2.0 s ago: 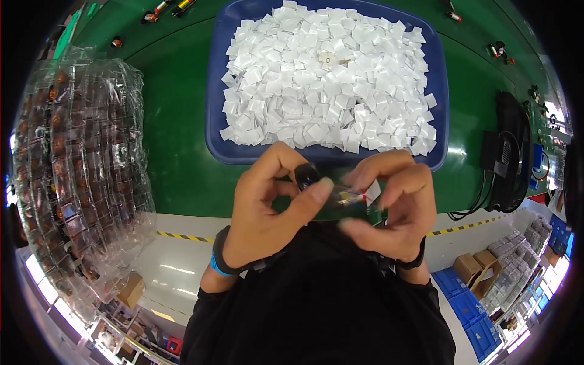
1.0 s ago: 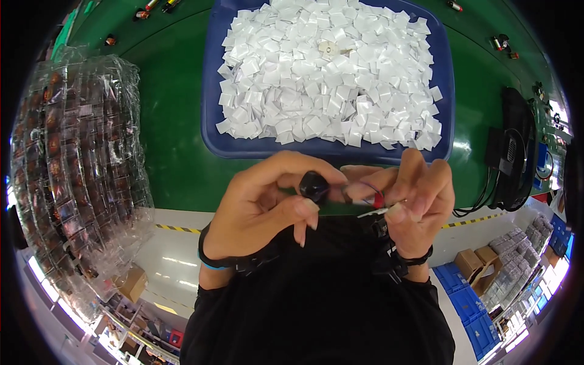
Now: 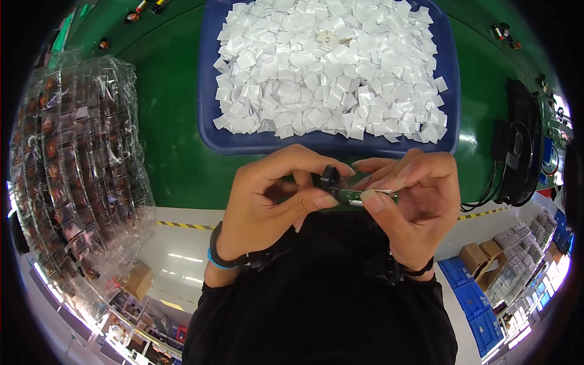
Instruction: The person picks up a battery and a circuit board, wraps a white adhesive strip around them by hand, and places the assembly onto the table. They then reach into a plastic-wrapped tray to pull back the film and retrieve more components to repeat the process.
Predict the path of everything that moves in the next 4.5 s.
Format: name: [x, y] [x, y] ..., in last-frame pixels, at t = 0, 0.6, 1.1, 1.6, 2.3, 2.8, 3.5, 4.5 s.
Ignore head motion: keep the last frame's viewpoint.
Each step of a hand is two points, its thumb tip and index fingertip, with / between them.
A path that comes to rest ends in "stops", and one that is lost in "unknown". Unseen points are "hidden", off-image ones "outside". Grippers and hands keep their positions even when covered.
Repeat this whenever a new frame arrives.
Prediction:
battery and circuit board assembly: [350, 191] [354, 186] [369, 175] [366, 181] [352, 177] [344, 147] [340, 130] [327, 156]
left hand: [332, 198]/[337, 170] [334, 198]/[337, 169] [331, 188]/[334, 152] [328, 193]/[332, 160] [339, 196]/[343, 163] [330, 169]/[333, 149] [335, 153]/[331, 127] [328, 168]/[343, 129]
right hand: [364, 197]/[406, 171] [360, 198]/[393, 168] [367, 188]/[386, 167] [367, 189]/[370, 177] [358, 190]/[367, 173] [360, 182]/[367, 178] [369, 142]/[367, 108] [371, 155]/[375, 151]

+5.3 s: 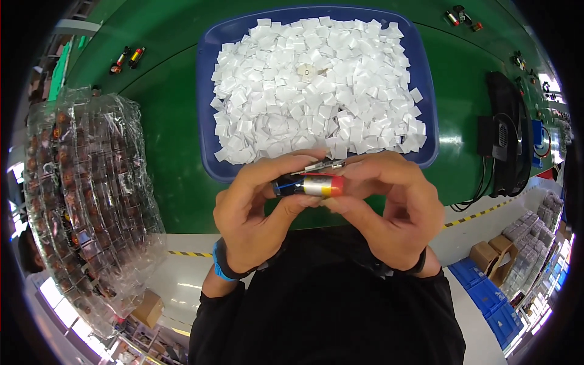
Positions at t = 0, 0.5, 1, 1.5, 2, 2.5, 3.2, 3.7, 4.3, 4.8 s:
battery and circuit board assembly: [310, 181] [321, 184] [309, 183] [342, 161] [232, 18] outside stops
battery and circuit board assembly: hidden hidden hidden outside outside outside [351, 126] [348, 115] [344, 158] [358, 147]
left hand: [315, 197]/[301, 156] [304, 193]/[317, 164] [315, 191]/[317, 157] [348, 160]/[341, 128] outside outside [324, 145]/[322, 110] [338, 144]/[337, 114] [334, 120]/[348, 124] [335, 137]/[353, 126]
right hand: [330, 203]/[348, 168] [338, 193]/[356, 160] [323, 200]/[342, 155] [344, 207]/[353, 165] [379, 157]/[379, 125] [367, 17]/outside [383, 147]/[381, 136] [393, 99]/[392, 75] [366, 168]/[368, 148] [363, 166]/[377, 140]

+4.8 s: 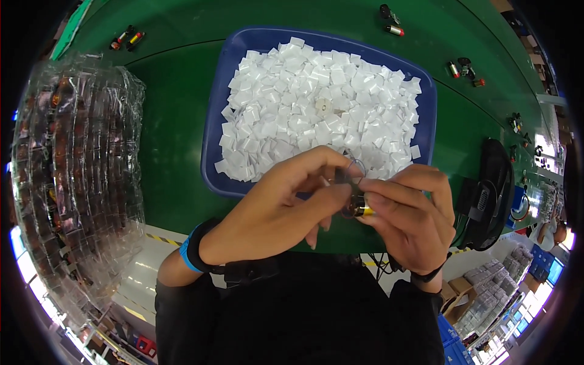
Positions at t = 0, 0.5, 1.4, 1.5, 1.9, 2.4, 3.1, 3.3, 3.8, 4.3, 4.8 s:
battery and circuit board assembly: [354, 195] [343, 196] [344, 194] [346, 198] [338, 201] [333, 199] [335, 209] [336, 217] [377, 193] [325, 67] outside
battery and circuit board assembly: [391, 21] [391, 21] [391, 21] [391, 21] [391, 21] [391, 21] [391, 21] [391, 21] [391, 21] [391, 21] [388, 143]
left hand: [337, 185]/[355, 175] [330, 212]/[352, 184] [338, 208]/[342, 169] [335, 212]/[339, 174] [330, 218]/[332, 177] [332, 221]/[326, 176] [329, 217]/[335, 191] [330, 227]/[336, 206] [371, 183]/[364, 159] outside [381, 142]/[391, 113]
right hand: [354, 215]/[375, 199] [363, 207]/[368, 190] [356, 223]/[389, 191] [343, 229]/[377, 196] [331, 230]/[361, 211] [341, 213]/[357, 198] [348, 223]/[361, 204] [349, 226]/[355, 204] [354, 227]/[367, 190] [365, 225]/[371, 204] [411, 163]/[429, 146]

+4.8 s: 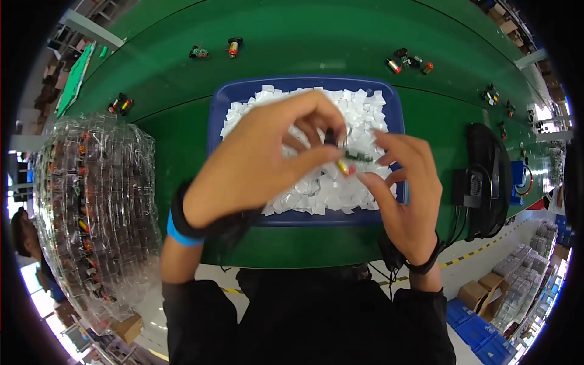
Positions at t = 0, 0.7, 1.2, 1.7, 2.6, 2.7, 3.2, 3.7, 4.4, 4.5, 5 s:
battery and circuit board assembly: [345, 156] [323, 195] [323, 193] [313, 176] [323, 205] [323, 206] [316, 201] [315, 198] [309, 202] [309, 202] [328, 193]
left hand: [336, 157]/[340, 131] [315, 224]/[315, 194] [318, 222]/[312, 189] [307, 192]/[305, 175] [306, 208]/[314, 191] [306, 208]/[314, 189] [310, 204]/[323, 188] [312, 215]/[317, 188] [308, 212]/[303, 183] [309, 211]/[305, 184] [329, 188]/[328, 177]
right hand: [371, 168]/[380, 148] [346, 211]/[343, 196] [340, 200]/[344, 189] [353, 165]/[351, 152] [334, 217]/[333, 198] [334, 222]/[332, 203] [337, 214]/[334, 203] [336, 211]/[333, 202] [319, 216]/[326, 201] [323, 210]/[332, 191] [337, 219]/[334, 185]

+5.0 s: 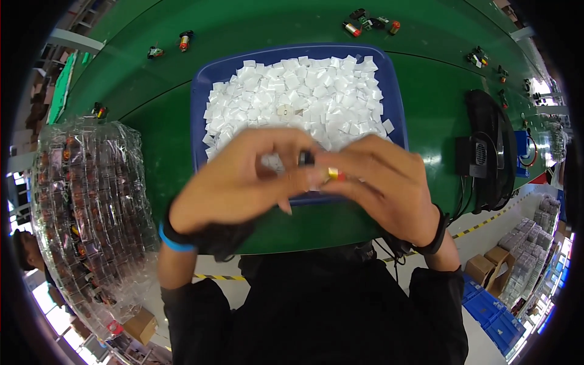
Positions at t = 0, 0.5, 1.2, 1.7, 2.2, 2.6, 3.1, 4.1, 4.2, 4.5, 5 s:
battery and circuit board assembly: [321, 168] [279, 82] [245, 23] stops
battery and circuit board assembly: [354, 24] [354, 24] [332, 147] [317, 154] [333, 148] [326, 162] [321, 175] [318, 177] [317, 176] [315, 180] [314, 192]
left hand: [319, 161]/[318, 150] [332, 5]/outside [316, 154]/[319, 134] [311, 169]/[313, 160] [299, 151]/[298, 147] [303, 173]/[309, 160] [305, 168]/[319, 151] [322, 196]/[324, 165] [322, 197]/[324, 166] [311, 198]/[309, 163] [313, 206]/[304, 168]
right hand: [333, 195]/[325, 157] [368, 186]/[369, 148] [365, 167]/[361, 151] [340, 170]/[342, 160] [340, 136]/[338, 116] [332, 169]/[333, 146] [331, 195]/[333, 179] [336, 185]/[344, 180] [332, 188]/[343, 182] [323, 205]/[339, 185] [327, 200]/[329, 185]

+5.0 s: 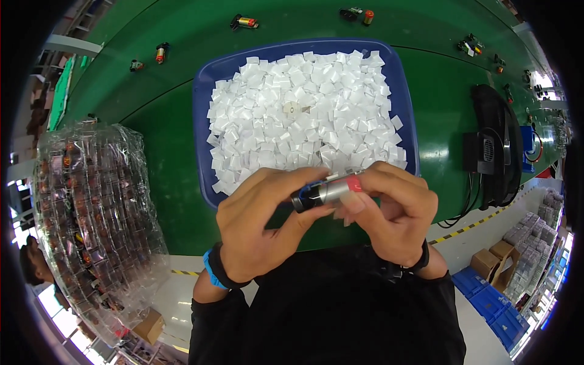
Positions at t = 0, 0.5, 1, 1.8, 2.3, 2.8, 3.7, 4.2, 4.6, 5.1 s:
battery and circuit board assembly: [327, 190] [323, 189] [319, 194] [290, 14] [282, 14] [275, 15] stops
battery and circuit board assembly: [358, 15] [358, 15] [358, 15] [358, 15] outside [355, 134] [326, 170] [334, 188] [341, 195] [335, 172]
left hand: [326, 204]/[317, 165] [322, 212]/[306, 172] [315, 210]/[323, 190] [298, 22]/[283, 25] outside [340, 164]/[348, 130] [317, 166]/[321, 154] [322, 209]/[321, 170] [324, 196]/[330, 167] [327, 178]/[337, 151]
right hand: [340, 197]/[342, 182] [343, 196]/[340, 184] [333, 201]/[344, 173] [373, 181]/[381, 142] [387, 172]/[395, 151] [365, 149]/[369, 138] [349, 178]/[336, 150] [350, 194]/[347, 176] [348, 219]/[354, 200] [352, 187]/[357, 177]

